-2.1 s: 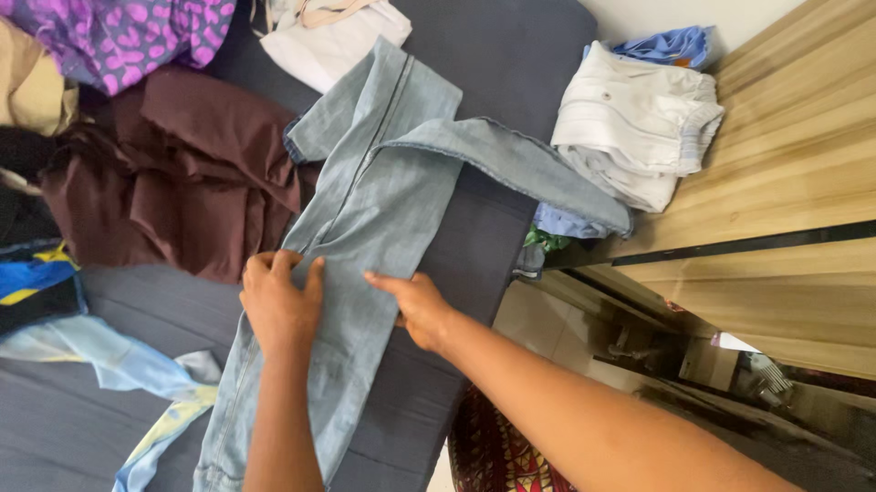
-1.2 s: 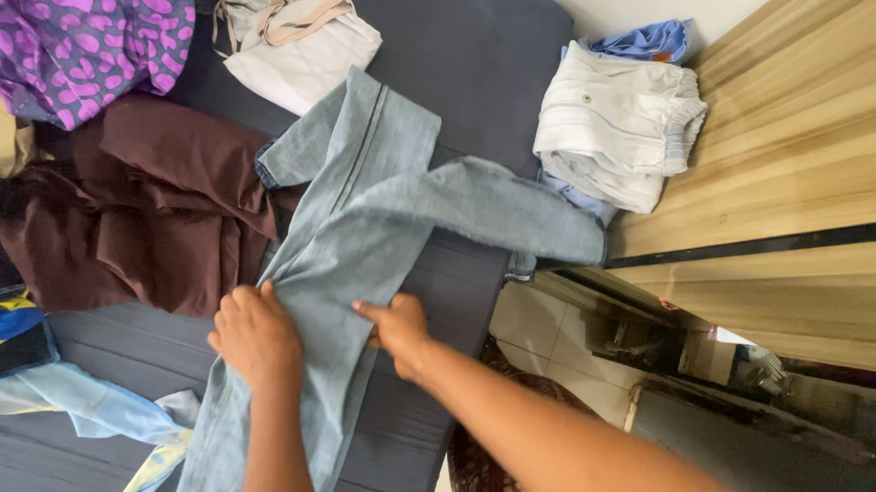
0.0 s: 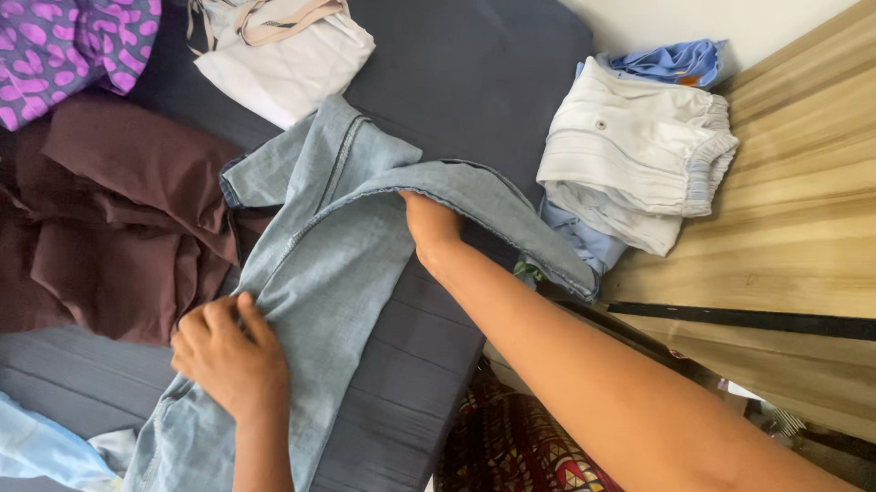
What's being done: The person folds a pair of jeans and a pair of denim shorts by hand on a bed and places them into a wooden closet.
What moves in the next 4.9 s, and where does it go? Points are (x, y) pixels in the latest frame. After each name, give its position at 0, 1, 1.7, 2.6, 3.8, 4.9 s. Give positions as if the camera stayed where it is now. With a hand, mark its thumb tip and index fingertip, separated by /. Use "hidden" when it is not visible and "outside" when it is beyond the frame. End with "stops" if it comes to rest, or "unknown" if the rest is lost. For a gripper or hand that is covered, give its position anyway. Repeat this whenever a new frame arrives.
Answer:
light blue jeans: (326, 280) (394, 213) (400, 173) (414, 156) (429, 172) (413, 211)
left hand: (247, 301)/(237, 310) (372, 169)/(338, 157) (370, 131)/(347, 131) (429, 54)/(425, 56) (427, 72)/(400, 64) (393, 97)/(379, 103)
right hand: (404, 183)/(411, 176) (417, 144)/(414, 157) (446, 49)/(496, 70) (445, 86)/(428, 121) (455, 104)/(470, 105) (408, 124)/(402, 91)

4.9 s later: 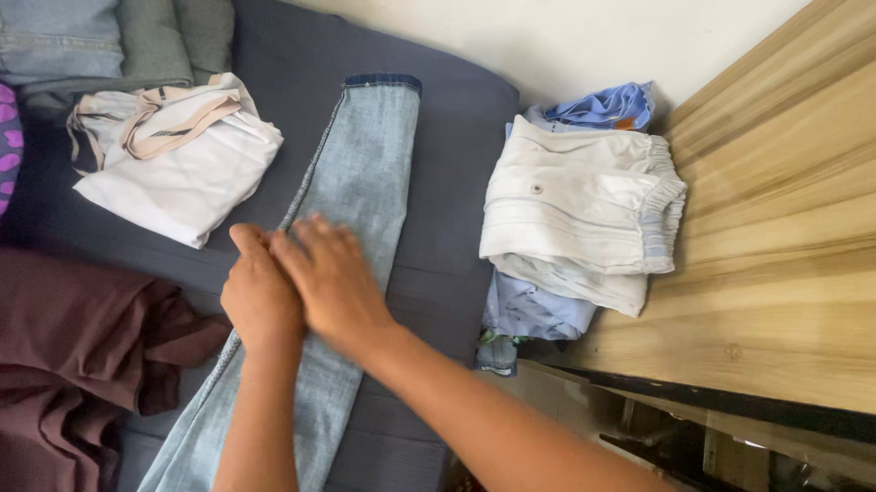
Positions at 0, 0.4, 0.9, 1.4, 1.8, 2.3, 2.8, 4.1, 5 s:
light blue jeans: (318, 376) (335, 326) (342, 287) (356, 294) (357, 260) (300, 261) (296, 291) (244, 472) outside
left hand: (278, 236)/(262, 244) (283, 233)/(268, 244) (292, 213)/(270, 230) (341, 138)/(321, 150) (333, 110)/(328, 124) (364, 130)/(346, 96) (351, 175)/(320, 142) (300, 353)/(290, 307) outside
right hand: (293, 273)/(280, 236) (304, 203)/(310, 152) (328, 141)/(367, 82) (360, 182)/(376, 117) (349, 125)/(384, 122) (347, 94)/(378, 108) (331, 150)/(328, 124) (293, 305)/(286, 270) (216, 409)/(243, 322)

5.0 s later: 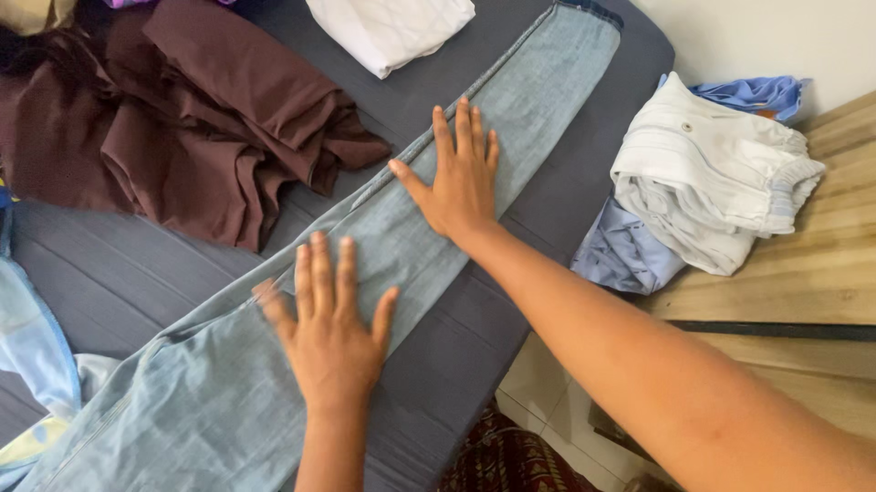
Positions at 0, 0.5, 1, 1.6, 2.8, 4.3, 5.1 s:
light blue jeans: (383, 253) (330, 310) (327, 307) (321, 303) (363, 267) (380, 224) (315, 294)
left hand: (393, 289)/(343, 242) (247, 291)/(229, 307) (218, 307)/(212, 315) (207, 297)/(192, 311) (338, 285)/(272, 258) (450, 159)/(407, 119) (380, 245)/(365, 200)
right hand: (393, 165)/(442, 106) (311, 232)/(333, 220) (311, 199)/(344, 212) (304, 196)/(340, 210) (367, 226)/(365, 153) (488, 69)/(489, 21) (373, 236)/(365, 193)

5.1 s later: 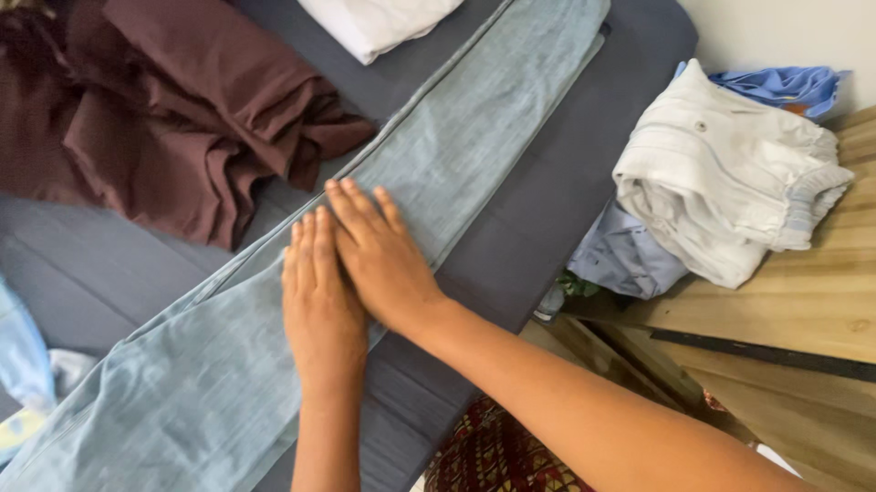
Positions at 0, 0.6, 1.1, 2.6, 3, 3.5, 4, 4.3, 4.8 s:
light blue jeans: (267, 314) (235, 383) (277, 348) (336, 383) (339, 384) (342, 398) (361, 359) (376, 348) (370, 365)
left hand: (339, 261)/(321, 213) (150, 427)/(82, 389) (124, 486)/(52, 446) outside outside outside outside/(128, 485) (196, 462)/(163, 447) (198, 449)/(151, 431)
right hand: (337, 247)/(328, 201) (217, 340)/(198, 283) (282, 281)/(265, 232) outside outside outside outside outside outside/(273, 472)

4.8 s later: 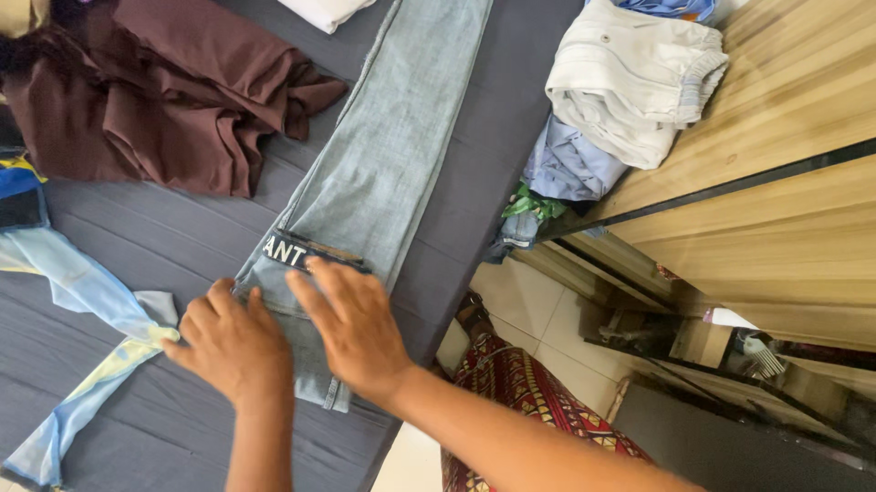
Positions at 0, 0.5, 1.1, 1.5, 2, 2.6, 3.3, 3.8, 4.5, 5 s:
light blue jeans: (360, 219) (355, 213) (361, 215) (367, 211) (372, 211) (385, 201) (398, 170) (403, 168) (405, 169) (402, 152)
left hand: (258, 294)/(226, 287) (296, 287)/(250, 262) (300, 299)/(273, 258) (229, 348)/(300, 277) (231, 337)/(295, 278) (251, 300)/(275, 264) (344, 188)/(325, 188) (360, 181)/(330, 184) (386, 204)/(389, 154) (383, 202)/(396, 151)
right hand: (329, 316)/(308, 266) (302, 299)/(273, 261) (347, 345)/(317, 311) (370, 338)/(319, 319) (368, 352)/(333, 321) (382, 328)/(372, 287) (435, 208)/(412, 218) (408, 223)/(422, 222) (401, 229)/(440, 176) (374, 217)/(398, 165)

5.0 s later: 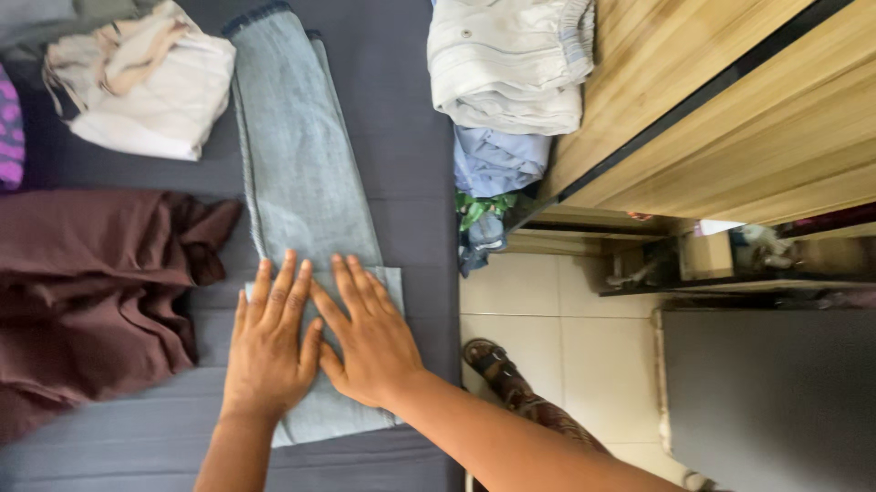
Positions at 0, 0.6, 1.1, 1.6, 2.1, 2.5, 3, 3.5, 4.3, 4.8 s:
light blue jeans: (312, 260) (324, 281) (342, 280) (308, 301) (308, 268) (298, 286) (283, 290) (297, 287) (282, 312) (272, 315)
left hand: (319, 322)/(305, 263) (331, 322)/(318, 266) (330, 341)/(335, 276) (214, 314)/(288, 335) (293, 320)/(268, 312) (267, 340)/(237, 356) (246, 361)/(238, 364) (276, 291)/(226, 325) (356, 284)/(282, 250) (309, 320)/(252, 285)
right hand: (317, 342)/(314, 276) (346, 445)/(328, 331) (370, 407)/(345, 370) (366, 383)/(347, 331) (367, 316)/(378, 281) (346, 327)/(392, 306) (338, 324)/(372, 292) (334, 331)/(315, 265) (377, 307)/(398, 300) (355, 287)/(369, 274)

